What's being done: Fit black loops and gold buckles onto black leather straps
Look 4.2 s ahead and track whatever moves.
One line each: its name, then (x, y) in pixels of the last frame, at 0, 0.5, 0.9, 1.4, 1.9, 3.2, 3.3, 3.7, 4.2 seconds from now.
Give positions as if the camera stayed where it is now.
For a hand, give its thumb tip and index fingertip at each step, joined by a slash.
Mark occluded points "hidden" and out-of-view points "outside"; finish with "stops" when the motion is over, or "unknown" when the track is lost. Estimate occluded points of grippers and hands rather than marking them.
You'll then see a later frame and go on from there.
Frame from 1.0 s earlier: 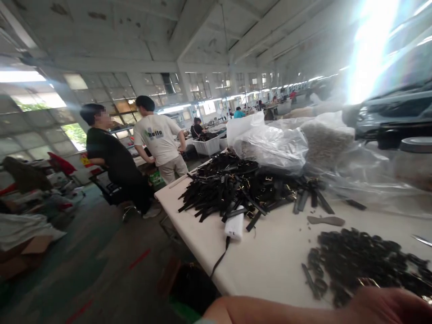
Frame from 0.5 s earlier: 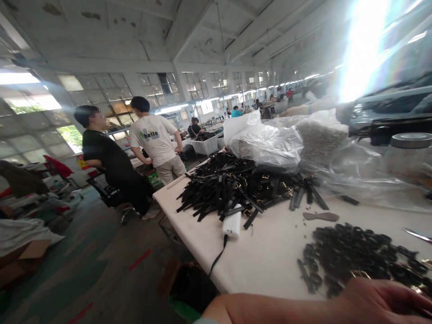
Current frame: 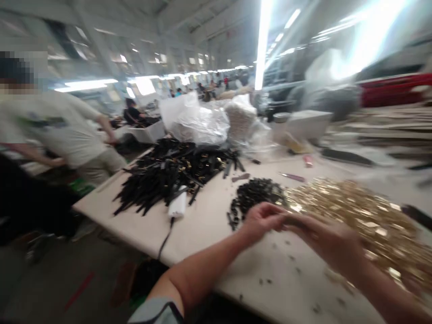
black leather strap: (297, 222) (297, 224) (299, 227) (333, 233) (333, 224) (334, 232) (333, 232) (320, 225) (325, 227)
small black loop: hidden hidden hidden hidden hidden (276, 226) (277, 226) (285, 212) (292, 212)
left hand: (292, 222)/(287, 217) (285, 219)/(279, 206) (288, 224)/(285, 215) (307, 234)/(305, 227) (302, 218)/(293, 221) (279, 228)/(273, 228) (278, 227)/(274, 228) (285, 210)/(276, 208) (293, 212)/(283, 212)

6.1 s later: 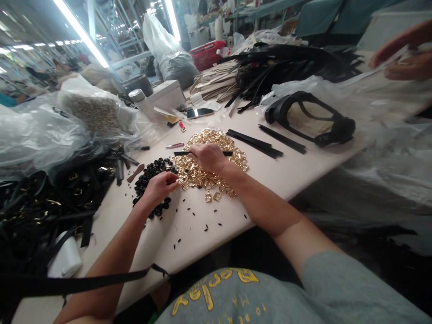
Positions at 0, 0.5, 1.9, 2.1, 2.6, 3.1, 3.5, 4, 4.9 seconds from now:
black leather strap: (203, 154) (201, 155) (182, 167) (180, 164) (181, 161) (180, 166) (176, 166) (173, 174) (168, 178)
gold buckle: hidden (181, 181) (175, 174) (175, 171) (175, 168) (173, 165) (171, 161) (175, 170) (171, 177)
left hand: (180, 183)/(179, 181) (180, 184)/(180, 187) (180, 174)/(174, 164) (179, 173)/(171, 167) (174, 169)/(172, 170) (172, 164)/(169, 162) (167, 161)/(167, 159) (178, 178)/(173, 169) (171, 180)/(167, 178)
right hand: (189, 154)/(192, 153) (188, 157)/(191, 156) (180, 174)/(181, 176) (179, 172)/(180, 174) (177, 165)/(179, 170) (179, 169)/(174, 171) (178, 170)/(176, 174) (178, 177)/(178, 183) (173, 182)/(180, 187)

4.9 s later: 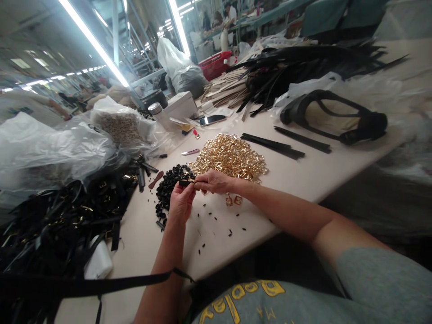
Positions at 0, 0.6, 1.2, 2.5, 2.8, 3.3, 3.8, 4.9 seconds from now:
black leather strap: (189, 184) (193, 183) (198, 181) (197, 176) (199, 185) (200, 188) (198, 179) (185, 158)
gold buckle: (192, 182) (194, 182) (191, 181) (194, 177) (196, 181) (198, 186) (198, 174) (197, 175)
left hand: (193, 184)/(188, 183) (193, 185)/(191, 182) (190, 185)/(186, 184) (187, 184)/(188, 183) (199, 186)/(193, 177) (202, 190)/(199, 189) (195, 185)/(194, 185) (181, 189)/(182, 187)
right hand: (194, 187)/(200, 191) (196, 186)/(202, 191) (201, 183)/(198, 185) (197, 181)/(198, 181) (200, 186)/(199, 184) (202, 187)/(204, 187) (198, 175)/(199, 175) (193, 175)/(194, 180)

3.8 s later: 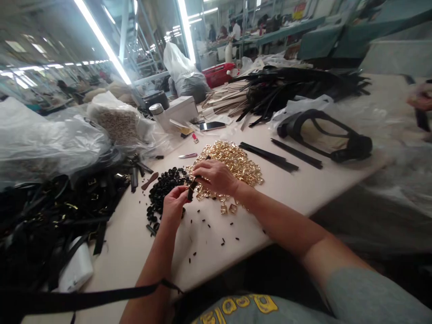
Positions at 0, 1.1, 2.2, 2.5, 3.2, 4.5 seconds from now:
black leather strap: (194, 184) (184, 161) (173, 169) (178, 165) (182, 170) (181, 184)
gold buckle: (196, 179) (195, 180) (190, 182) (190, 183) (191, 185) (189, 190)
small black loop: hidden (179, 191) (162, 192) (187, 188) (189, 188) (186, 189)
left hand: (192, 190)/(190, 190) (177, 192)/(178, 190) (164, 195)/(160, 198) (188, 188)/(184, 191) (191, 190)/(189, 187) (185, 189)/(184, 187)
right hand: (196, 180)/(196, 180) (191, 179)/(190, 185) (188, 187)/(193, 193) (189, 182)/(192, 190) (188, 184)/(194, 191) (189, 194)/(194, 200)

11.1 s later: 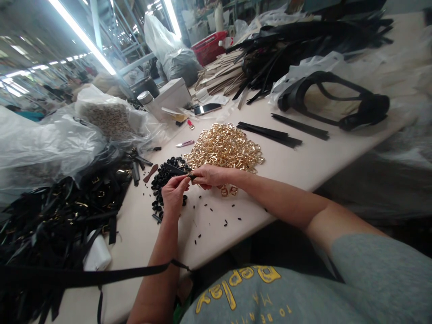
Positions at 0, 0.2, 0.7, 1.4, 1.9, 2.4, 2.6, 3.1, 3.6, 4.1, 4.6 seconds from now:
left hand: (189, 179)/(187, 177) (188, 179)/(188, 178) (189, 179)/(187, 178) (193, 181)/(192, 179) (191, 179)/(192, 178) (187, 177)/(188, 179) (178, 175)/(183, 183) (185, 176)/(183, 178) (181, 177)/(184, 175) (179, 176)/(183, 177) (69, 198)/(75, 191)
right hand: (194, 183)/(195, 188) (195, 184)/(196, 188) (195, 181)/(197, 186) (196, 185)/(196, 186) (188, 181)/(195, 185) (193, 178)/(195, 182) (192, 177)/(196, 182) (193, 177)/(197, 183) (186, 181)/(193, 186) (189, 168)/(192, 172) (192, 169)/(200, 173)

